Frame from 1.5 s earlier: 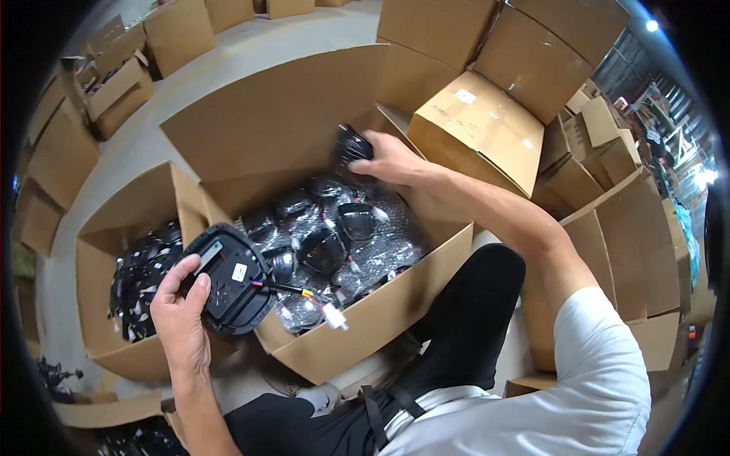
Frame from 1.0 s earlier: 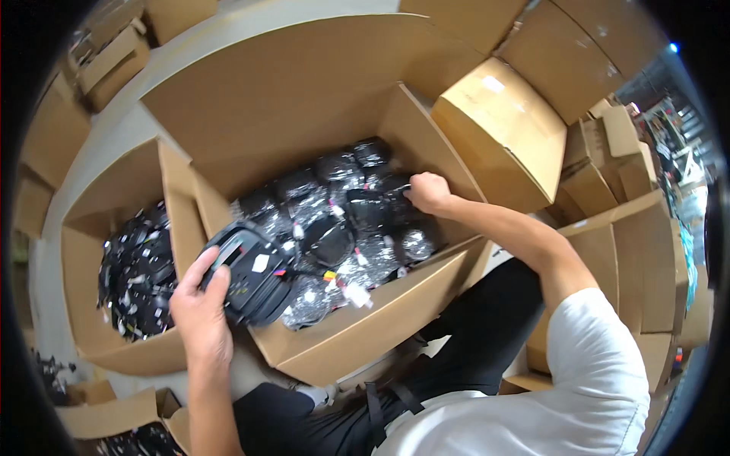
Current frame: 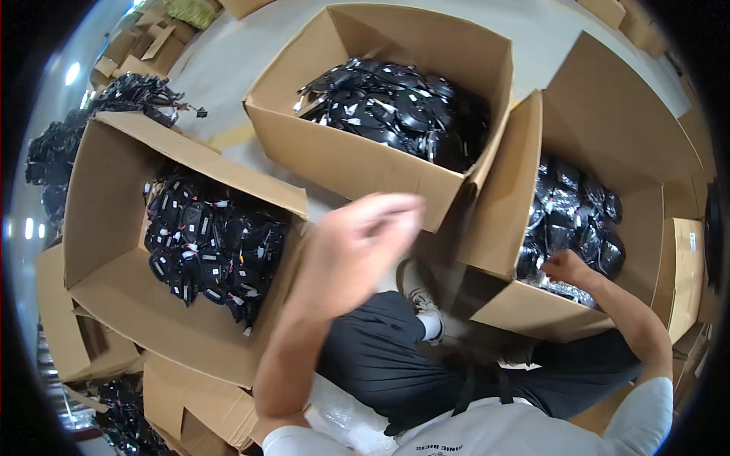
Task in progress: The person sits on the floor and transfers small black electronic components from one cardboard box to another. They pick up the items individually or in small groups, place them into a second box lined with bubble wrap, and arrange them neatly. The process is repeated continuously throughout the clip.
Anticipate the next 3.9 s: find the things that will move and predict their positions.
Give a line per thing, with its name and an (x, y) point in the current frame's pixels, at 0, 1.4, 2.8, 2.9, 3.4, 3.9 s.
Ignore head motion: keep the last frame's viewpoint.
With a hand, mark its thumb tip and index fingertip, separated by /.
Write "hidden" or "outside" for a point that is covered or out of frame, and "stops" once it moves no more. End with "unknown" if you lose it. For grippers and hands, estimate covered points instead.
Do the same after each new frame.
black plastic-wrapped component: hidden (235, 186) (553, 264) stops
black plastic-wrapped component: hidden (255, 265) (569, 174) (575, 196) (603, 262) (578, 273)
left hand: (405, 221)/(408, 206) (212, 271)/(189, 193) (573, 162)/(564, 135) (579, 173)/(572, 148) (596, 194)/(590, 164) (552, 212)/(544, 175)
right hand: (544, 267)/(549, 274) (438, 356)/(402, 357) (563, 260)/(571, 262) (595, 218)/(595, 220) (606, 274)/(608, 257) (586, 277)/(586, 281)

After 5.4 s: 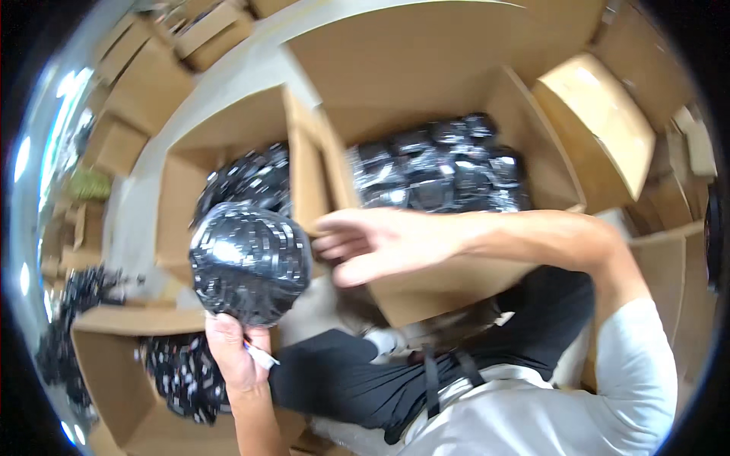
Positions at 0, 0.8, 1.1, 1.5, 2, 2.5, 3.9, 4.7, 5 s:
black plastic-wrapped component: (251, 262) (513, 207) (520, 197) (518, 195) (513, 217) (496, 275) hidden hidden hidden
bubble wrap sheet: (348, 438) (348, 438) (348, 438) (368, 417) (362, 421) (292, 435) (437, 188) (451, 179) (451, 179)
left hand: (217, 318)/(218, 281) (370, 251)/(370, 233) (215, 380)/(221, 366) (375, 393)/(373, 401) (358, 416)/(360, 414) (367, 364)/(344, 362) (399, 255)/(402, 242) (255, 288)/(239, 272) (241, 412)/(223, 405)
right hand: (341, 277)/(321, 230) (512, 199)/(512, 176) (533, 209)/(514, 179) (513, 193)/(506, 181) (508, 196)/(501, 185) (290, 384)/(279, 375) (511, 217)/(502, 189) (453, 221)/(451, 206) (424, 284)/(423, 262)

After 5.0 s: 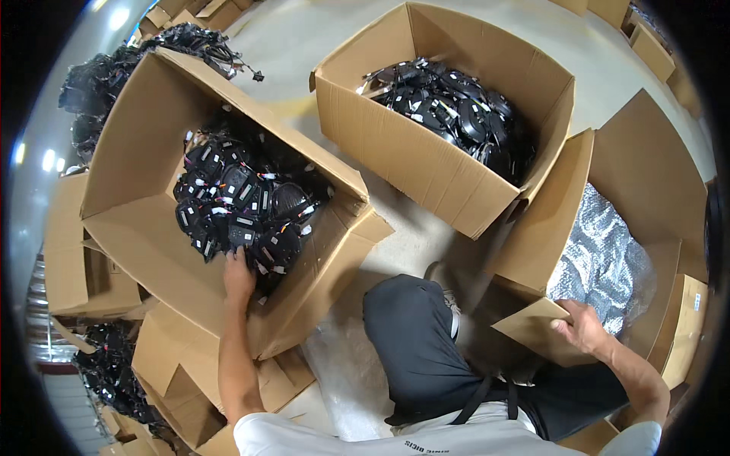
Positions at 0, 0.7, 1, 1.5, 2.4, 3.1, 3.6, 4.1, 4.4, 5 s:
black plastic-wrapped component: hidden hidden hidden hidden (365, 172) (663, 263) (580, 186) (567, 184) (589, 191) (589, 191)
black plastic-wrapped component: hidden hidden hidden hidden (320, 199) (672, 271) (650, 235) (649, 234) (617, 241) (602, 213)
black plastic-wrapped component: hidden hidden hidden hidden (299, 243) (635, 301) (624, 262) (623, 262) (630, 276) (614, 267)
black plastic-wrapped component: hidden hidden hidden hidden (347, 291) (645, 348) (664, 296) (658, 295) (660, 315) (640, 296)
left hand: (255, 269)/(243, 248) (264, 220)/(263, 220) (272, 213)/(261, 210) (248, 215)/(250, 213) (223, 131)/(236, 116) (671, 252)/(665, 228) (647, 210)/(627, 195) (646, 199)/(632, 190) (645, 254)/(638, 240) (629, 214)/(622, 203)
right hand: (552, 324)/(559, 307) (552, 327)/(562, 311) (551, 326)/(563, 309) (551, 329)/(563, 311) (549, 304)/(546, 280) (677, 266)/(670, 246) (583, 186)/(581, 182) (574, 193)/(581, 194) (605, 223)/(573, 233) (607, 209)/(614, 207)

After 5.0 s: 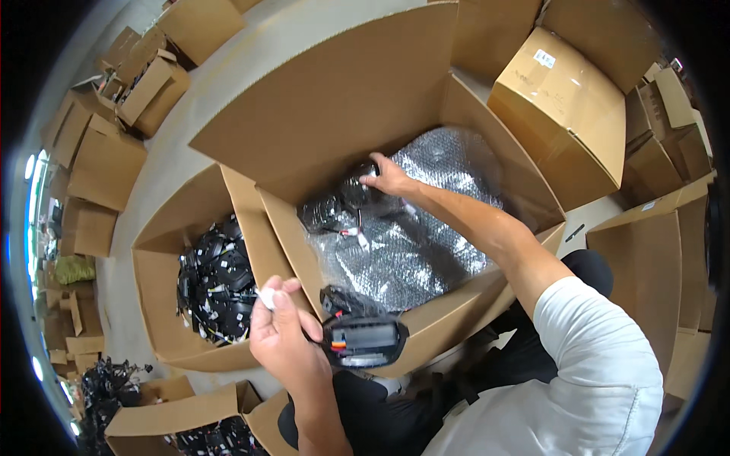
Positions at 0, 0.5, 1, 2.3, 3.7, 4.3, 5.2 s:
black plastic-wrapped component: (351, 304) (380, 310) (397, 270) (398, 160) stops
black plastic-wrapped component: (365, 340) (354, 305) (342, 263) (373, 270) (433, 145) stops
left hand: (279, 294)/(278, 279) (346, 288)/(329, 272) (403, 301)/(346, 274) (510, 320)/(480, 277) (239, 435)/(231, 434) outside/(204, 448) outside
right hand: (364, 176)/(370, 159) (369, 279)/(366, 300) (390, 250)/(386, 254) (393, 240)/(385, 259) (415, 338)/(399, 320) (435, 327)/(423, 312) (409, 342)/(397, 324)

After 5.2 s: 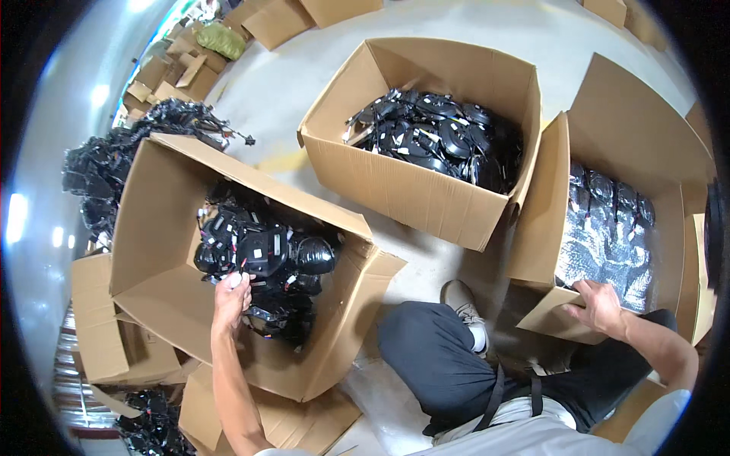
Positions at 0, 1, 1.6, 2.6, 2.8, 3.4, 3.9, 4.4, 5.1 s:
black plastic-wrapped component: (265, 251) (594, 198) hidden (573, 231) stops
black plastic-wrapped component: (268, 302) (507, 236) (590, 219) (600, 239) stops
black plastic-wrapped component: (314, 255) (314, 255) (314, 255) (314, 255) (319, 253) (309, 257) (308, 262) (304, 262) (647, 248)
black plastic-wrapped component: hidden hidden hidden hidden hidden hidden hidden (292, 310) (592, 194)
left hand: (250, 274)/(255, 279) (557, 144)/(558, 151) (653, 199)/(644, 170) (314, 274)/(303, 265) (322, 271)/(308, 253) (313, 272)/(302, 259) (304, 285)/(295, 277) (291, 339)/(278, 310) (564, 173)/(548, 145)
right hand: (569, 309)/(577, 288) (619, 200)/(611, 198) (624, 186)/(599, 194) (594, 272)/(594, 270) (589, 279)/(588, 287) (591, 282)/(590, 290) (588, 279)/(591, 290) (553, 282)/(555, 244) (649, 224)/(647, 227)

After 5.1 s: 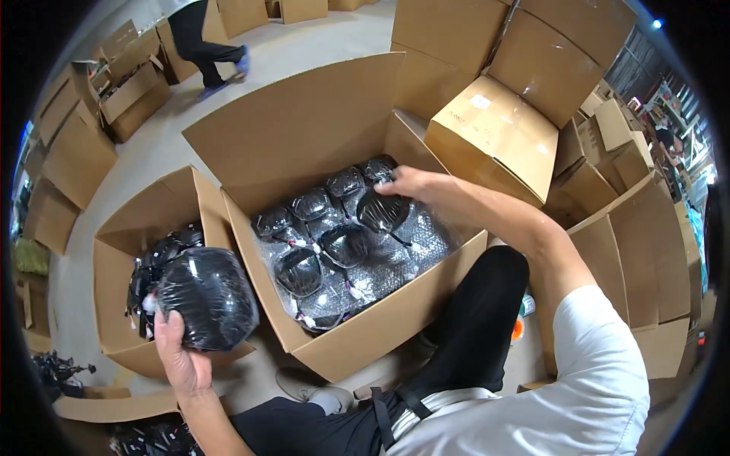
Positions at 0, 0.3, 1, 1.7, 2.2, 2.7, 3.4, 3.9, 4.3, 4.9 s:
black plastic-wrapped component: (384, 209) (377, 224) (367, 229) (367, 229) (367, 229) (367, 229) (367, 229) (367, 229) (367, 229) hidden
black plastic-wrapped component: (208, 299) (225, 294) (262, 243) (404, 210) stops
black plastic-wrapped component: hidden hidden hidden hidden hidden hidden outside outside outside (283, 355)
left hand: (167, 320)/(165, 292) (197, 301)/(194, 279) (229, 269)/(236, 242) (346, 276)/(350, 267) (249, 334)/(249, 316) outside outside outside outside (224, 370)/(220, 343)
right hand: (365, 192)/(374, 190) (374, 208)/(376, 211) (318, 289)/(285, 264) (409, 185)/(412, 185) (414, 210)/(415, 199) (344, 344)/(347, 321) (341, 340)/(341, 318) (343, 341)/(345, 317) (316, 356)/(298, 330) (319, 375)/(255, 329)

